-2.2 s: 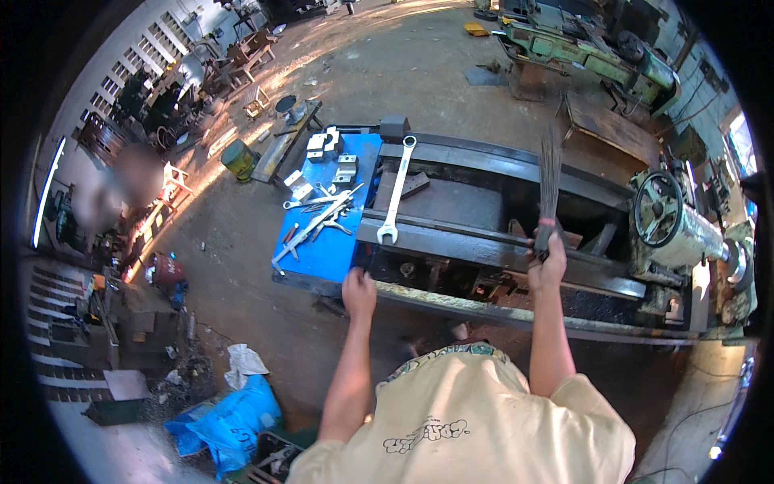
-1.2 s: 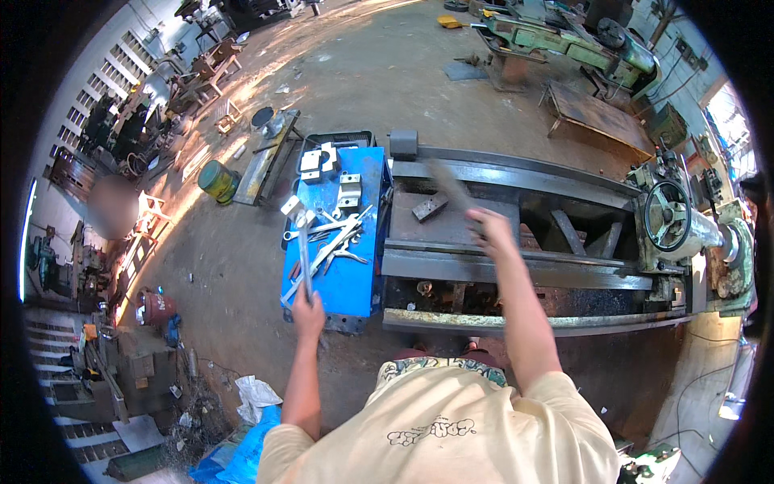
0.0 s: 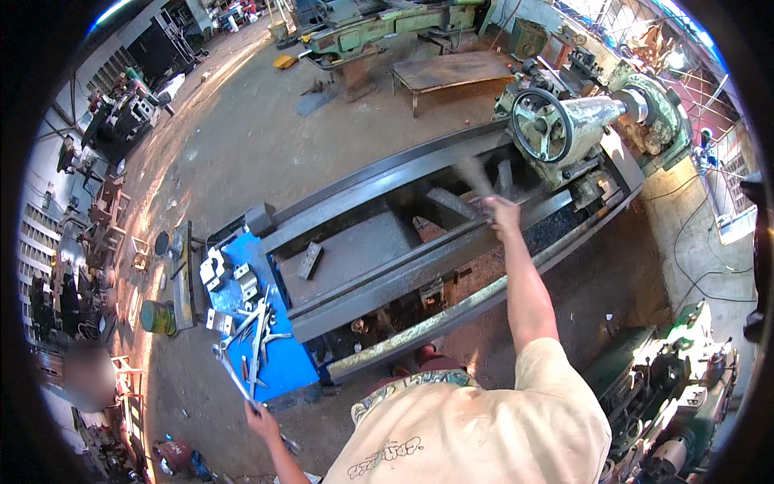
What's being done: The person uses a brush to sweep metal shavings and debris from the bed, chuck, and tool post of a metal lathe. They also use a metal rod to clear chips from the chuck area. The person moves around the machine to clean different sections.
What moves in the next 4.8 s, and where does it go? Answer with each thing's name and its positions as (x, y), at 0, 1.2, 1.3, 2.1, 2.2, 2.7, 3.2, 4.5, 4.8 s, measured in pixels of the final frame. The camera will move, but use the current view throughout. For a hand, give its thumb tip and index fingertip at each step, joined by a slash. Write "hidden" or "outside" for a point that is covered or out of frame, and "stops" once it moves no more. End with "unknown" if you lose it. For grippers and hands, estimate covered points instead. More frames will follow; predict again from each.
large silver combination wrench: (252, 403) (275, 403) (271, 393) (263, 361) (267, 349) (272, 323) (300, 262) (297, 275) (297, 275)
stick-bristle hand brush with red band: (481, 188) (384, 282) (333, 331) (384, 253) (383, 261) (536, 226) (521, 243) (383, 223) (508, 205)
left hand: (258, 403)/(247, 396) (282, 404)/(269, 400) (282, 396)/(267, 391) (274, 366)/(261, 359) (277, 357)/(265, 348) (282, 331)/(270, 322) (307, 259)/(298, 261) (345, 312)/(335, 303) (368, 347)/(363, 336)
right hand: (485, 200)/(485, 199) (423, 297)/(415, 280) (370, 342)/(361, 323) (415, 263)/(415, 246) (407, 267)/(407, 259) (540, 238)/(544, 240) (536, 291)/(541, 278) (414, 250)/(419, 234) (504, 237)/(511, 234)

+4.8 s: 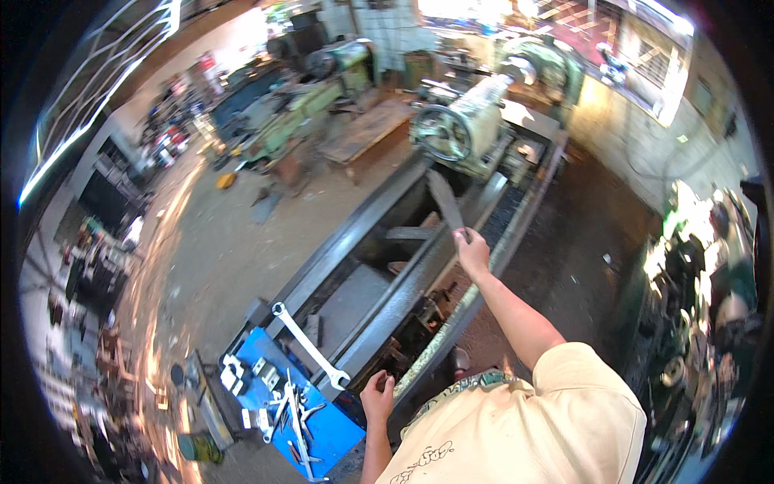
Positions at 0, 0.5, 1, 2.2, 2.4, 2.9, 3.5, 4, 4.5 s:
stick-bristle hand brush with red band: (449, 208) (498, 254) (560, 272) (581, 140) (578, 141) (566, 136) (585, 166) (599, 190) (551, 258)
left hand: (391, 379)/(384, 372) (420, 363)/(415, 357) (492, 348)/(484, 341) (522, 320)/(516, 324) (520, 316)/(521, 317) (550, 290)/(543, 295) (566, 289)/(554, 291) (557, 276)/(548, 285) (569, 264)/(566, 269)
right hand: (458, 235)/(464, 230) (509, 288)/(514, 280) (561, 291)/(565, 291) (584, 144)/(584, 142) (586, 141)/(585, 140) (576, 127)/(576, 126) (580, 110)/(581, 110) (599, 188)/(597, 189) (558, 237)/(562, 239)

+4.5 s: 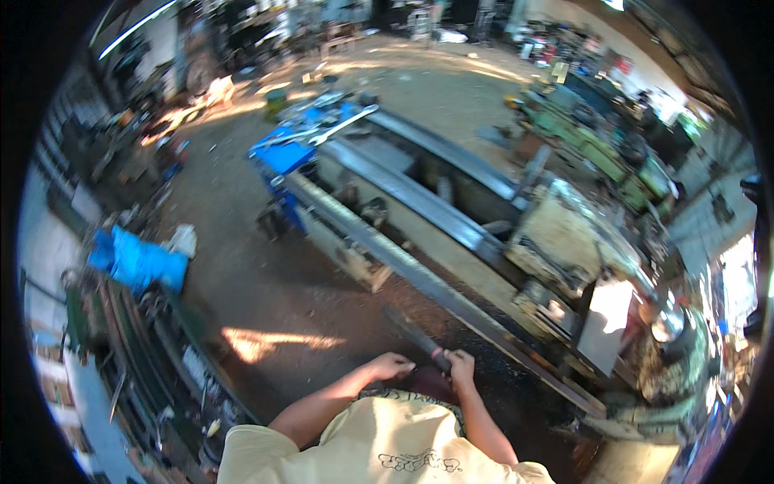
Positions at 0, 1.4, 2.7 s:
left hand: (411, 365)/(410, 368) (341, 201)/(336, 208) (353, 349)/(373, 348)
right hand: (447, 353)/(445, 360) (419, 301)/(420, 305) (332, 401)/(332, 405)

